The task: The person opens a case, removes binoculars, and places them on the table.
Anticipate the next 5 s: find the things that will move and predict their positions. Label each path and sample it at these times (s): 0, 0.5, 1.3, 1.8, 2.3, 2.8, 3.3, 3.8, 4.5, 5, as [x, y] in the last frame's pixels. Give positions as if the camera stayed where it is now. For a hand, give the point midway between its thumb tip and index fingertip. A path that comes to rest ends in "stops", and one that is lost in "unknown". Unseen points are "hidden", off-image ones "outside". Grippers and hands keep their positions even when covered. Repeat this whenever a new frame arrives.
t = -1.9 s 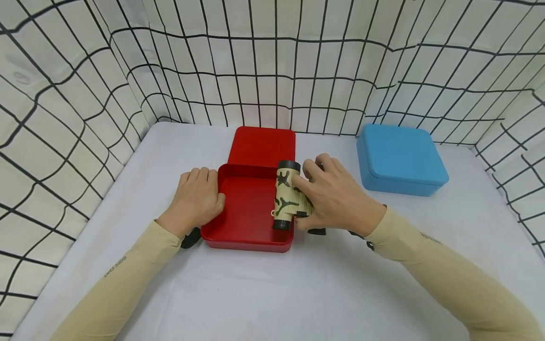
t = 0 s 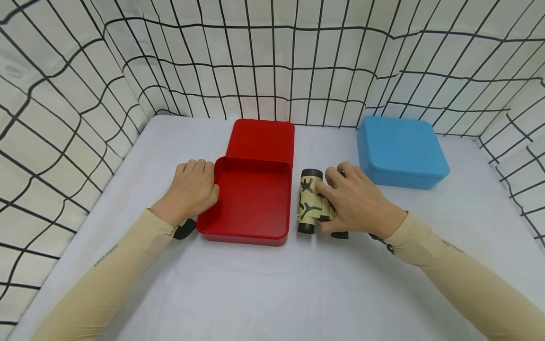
camouflage binoculars: [324, 205] [321, 209] [319, 211] [318, 212] [317, 213] [316, 213] [315, 214] [325, 214] stops
left hand: [199, 183] [199, 183] [200, 183] [200, 183] [200, 183] [200, 183] [203, 179] [214, 163] [270, 121] [296, 114]
right hand: [311, 205] [306, 210] [304, 213] [303, 214] [302, 215] [300, 215] [305, 210] [337, 186] [403, 148] [422, 139]

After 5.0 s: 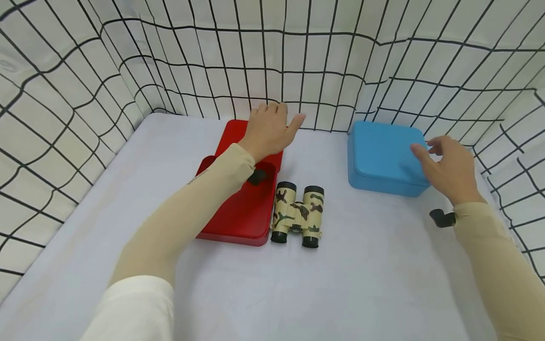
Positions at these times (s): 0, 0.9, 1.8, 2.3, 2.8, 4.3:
blue case base: [387, 187] [387, 187] [389, 185] [388, 184] [389, 189] [386, 216]
blue case lid: [389, 153] [389, 153] [390, 153] [389, 153] [390, 157] [388, 178]
left hand: [284, 116] [326, 133] [351, 137] [349, 140] [349, 145] [344, 172]
right hand: [410, 145] [408, 145] [408, 148] [407, 147] [407, 152] [405, 175]

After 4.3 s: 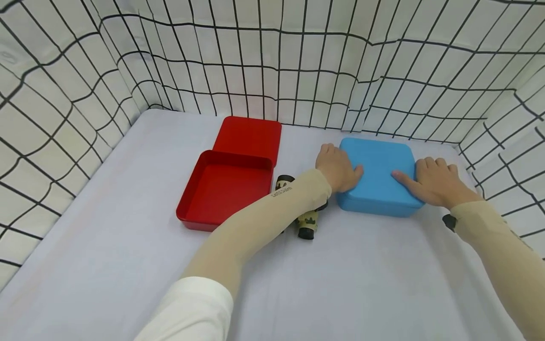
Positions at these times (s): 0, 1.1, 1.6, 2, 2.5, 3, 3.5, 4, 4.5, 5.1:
blue case base: [377, 207] [375, 232] [374, 245] [374, 249] stops
blue case lid: [379, 172] [376, 194] [375, 204] [376, 207] stops
left hand: [338, 167] [330, 192] [327, 203] [325, 205] [327, 182] [324, 185] [321, 189] stops
right hand: [395, 170] [393, 193] [393, 204] [392, 206] [400, 189] [398, 186] [394, 190] stops

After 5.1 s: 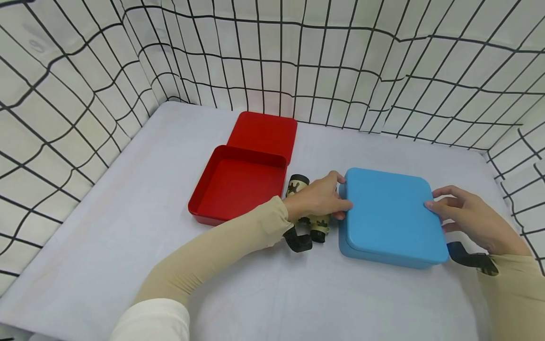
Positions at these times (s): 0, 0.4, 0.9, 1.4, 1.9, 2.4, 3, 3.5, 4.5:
blue case lid: [393, 214] [393, 215] [393, 213] [394, 214] [395, 212] [394, 210] [392, 207] [390, 202] [391, 181]
left hand: [336, 193] [336, 192] [336, 192] [336, 192] [337, 192] [336, 193] [335, 190] [333, 183] [331, 164]
right hand: [414, 200] [414, 200] [414, 200] [414, 200] [417, 198] [418, 197] [418, 198] [419, 194] [423, 173]

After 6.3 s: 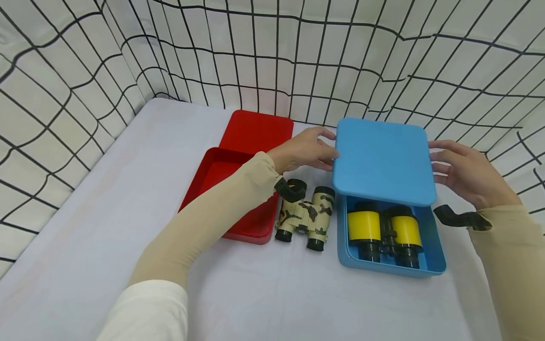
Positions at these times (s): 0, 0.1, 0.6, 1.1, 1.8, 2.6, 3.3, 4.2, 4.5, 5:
blue case lid: [383, 160] [383, 160] [379, 151] [377, 143] [377, 138] [378, 140] [375, 147] [370, 152] stops
left hand: [325, 146] [325, 145] [324, 138] [324, 131] unknown
right hand: [413, 148] [412, 148] [410, 142] [405, 134] [402, 129] [399, 133] [395, 141] [389, 151] stops

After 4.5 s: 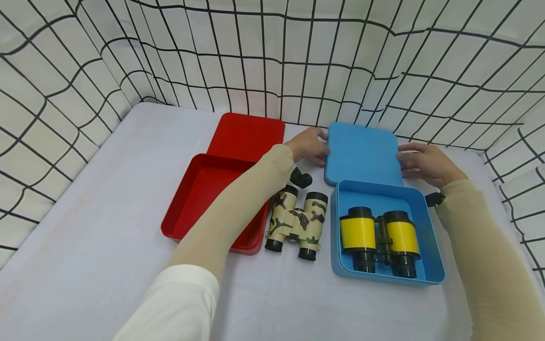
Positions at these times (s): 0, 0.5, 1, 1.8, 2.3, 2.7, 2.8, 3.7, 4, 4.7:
left hand: [318, 145] [318, 145] [318, 144] [321, 137] [321, 141] [328, 149] [329, 152] [334, 177] [335, 186] [334, 205]
right hand: [384, 152] [384, 151] [383, 153] [385, 153] [393, 151] [398, 151] [397, 152] [385, 172] [384, 178] [380, 200]

